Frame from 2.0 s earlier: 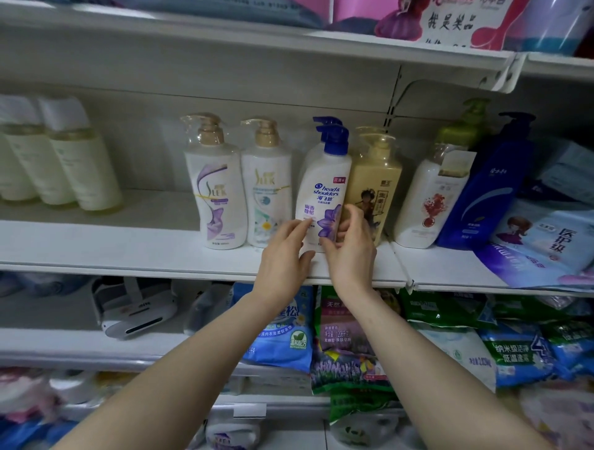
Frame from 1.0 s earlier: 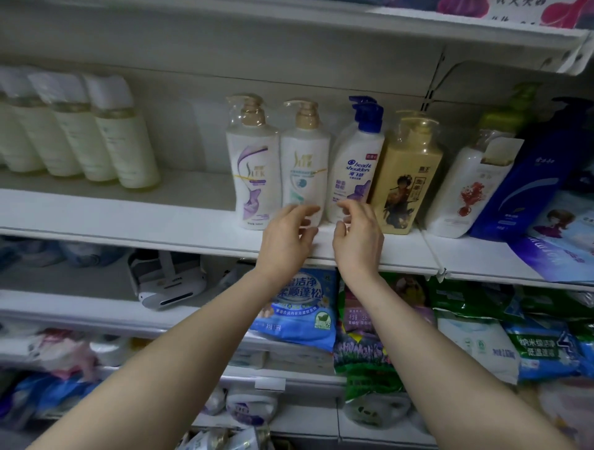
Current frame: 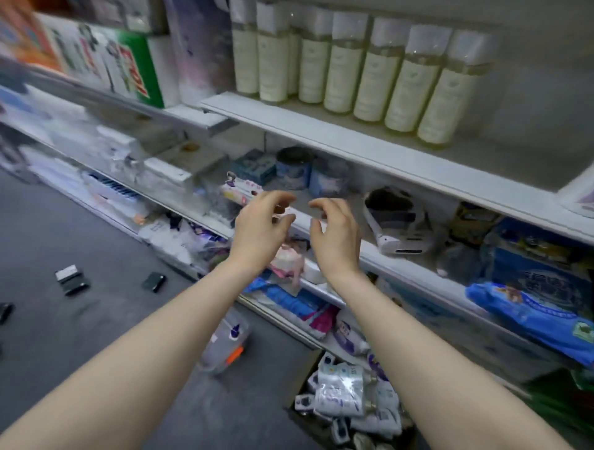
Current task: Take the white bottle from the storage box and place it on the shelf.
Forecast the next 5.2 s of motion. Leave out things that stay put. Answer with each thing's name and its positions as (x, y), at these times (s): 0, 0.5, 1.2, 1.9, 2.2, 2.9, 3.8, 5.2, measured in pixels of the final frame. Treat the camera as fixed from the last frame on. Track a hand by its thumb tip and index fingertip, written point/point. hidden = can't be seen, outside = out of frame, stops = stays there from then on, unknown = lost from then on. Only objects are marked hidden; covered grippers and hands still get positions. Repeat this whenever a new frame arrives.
white Head & Shoulders bottle with blue pump: (234, 333) (234, 333) (234, 333) (234, 333) (234, 333) (224, 332) (210, 323) (215, 237)
left hand: (291, 216)/(293, 199) (200, 229)/(198, 219) (178, 264)/(176, 252) (204, 317)/(201, 309) (218, 333)/(216, 325) (227, 336)/(222, 331) (199, 315)/(203, 316) (217, 223)/(220, 225)
right hand: (317, 221)/(311, 205) (226, 236)/(218, 224) (201, 254)/(196, 250) (226, 311)/(222, 302) (236, 329)/(230, 321) (222, 333)/(221, 319) (212, 317)/(212, 320) (217, 229)/(213, 233)

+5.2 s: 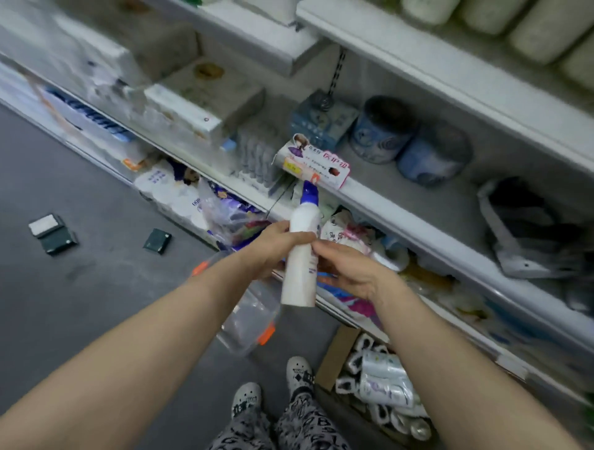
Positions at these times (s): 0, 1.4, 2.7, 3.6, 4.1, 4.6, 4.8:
white Head & Shoulders bottle with blue pump: (303, 252) outside outside outside outside outside outside
left hand: (314, 237)/(310, 233) outside outside outside outside outside outside
right hand: (310, 243)/(303, 249) outside outside outside outside outside outside

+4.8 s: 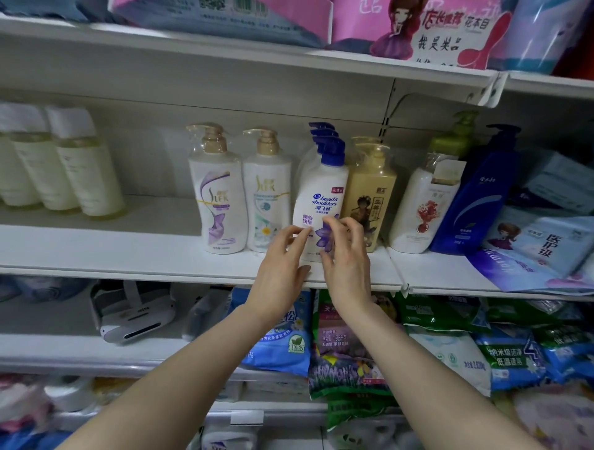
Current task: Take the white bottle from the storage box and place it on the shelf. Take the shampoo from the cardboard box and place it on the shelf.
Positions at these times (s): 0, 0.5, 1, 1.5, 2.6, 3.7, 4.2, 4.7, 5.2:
left hand: (304, 268)/(309, 228) (310, 261)/(312, 223) (290, 258)/(292, 238) (150, 289)/(156, 266) outside outside/(21, 442) outside outside outside
right hand: (325, 256)/(327, 219) (327, 257)/(325, 210) (316, 253)/(313, 225) (199, 282)/(187, 255) outside outside/(69, 437) outside outside outside

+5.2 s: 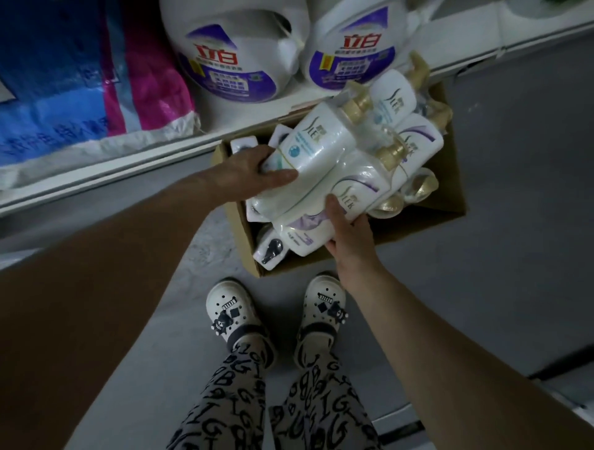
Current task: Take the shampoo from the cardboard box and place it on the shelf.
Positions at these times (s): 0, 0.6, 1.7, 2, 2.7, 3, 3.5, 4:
wrapped twin pack of Slek shampoo: (323, 181) (340, 188) hidden hidden hidden hidden hidden hidden
left hand: (297, 171)/(284, 158) (309, 209)/(295, 172) unknown
right hand: (324, 201)/(333, 196) (377, 211)/(371, 200) unknown

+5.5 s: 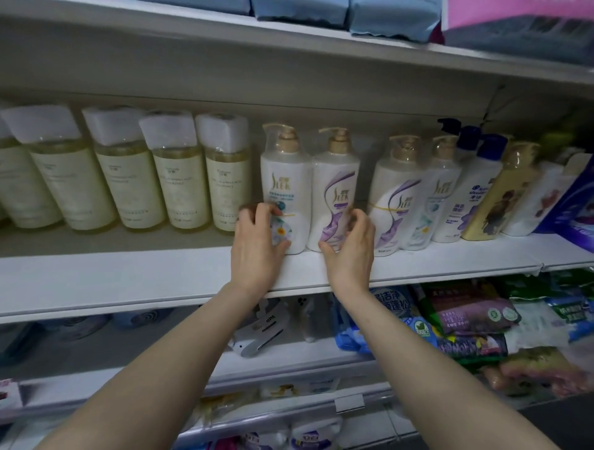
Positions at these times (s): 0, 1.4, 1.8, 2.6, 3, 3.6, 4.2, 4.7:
wrapped twin pack of Slek shampoo: (309, 199) (303, 151) stops
left hand: (287, 242)/(275, 213) (348, 374)/(340, 355) outside/(323, 444) outside outside outside outside outside
right hand: (321, 242)/(353, 212) (382, 363)/(381, 333) (381, 449)/(375, 420) outside outside outside outside outside

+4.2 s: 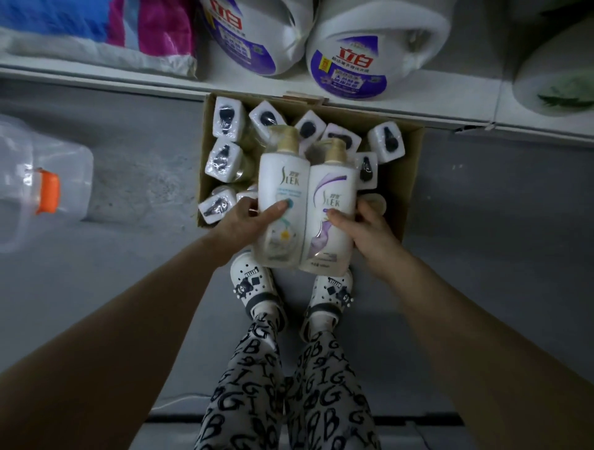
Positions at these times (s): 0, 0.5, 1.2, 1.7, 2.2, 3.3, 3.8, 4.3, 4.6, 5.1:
wrapped twin pack of Slek shampoo: (305, 210) (291, 212) hidden hidden hidden hidden hidden hidden hidden hidden
left hand: (289, 204)/(284, 212) (250, 214)/(245, 201) unknown
right hand: (324, 213)/(332, 198) (334, 214)/(341, 174) unknown

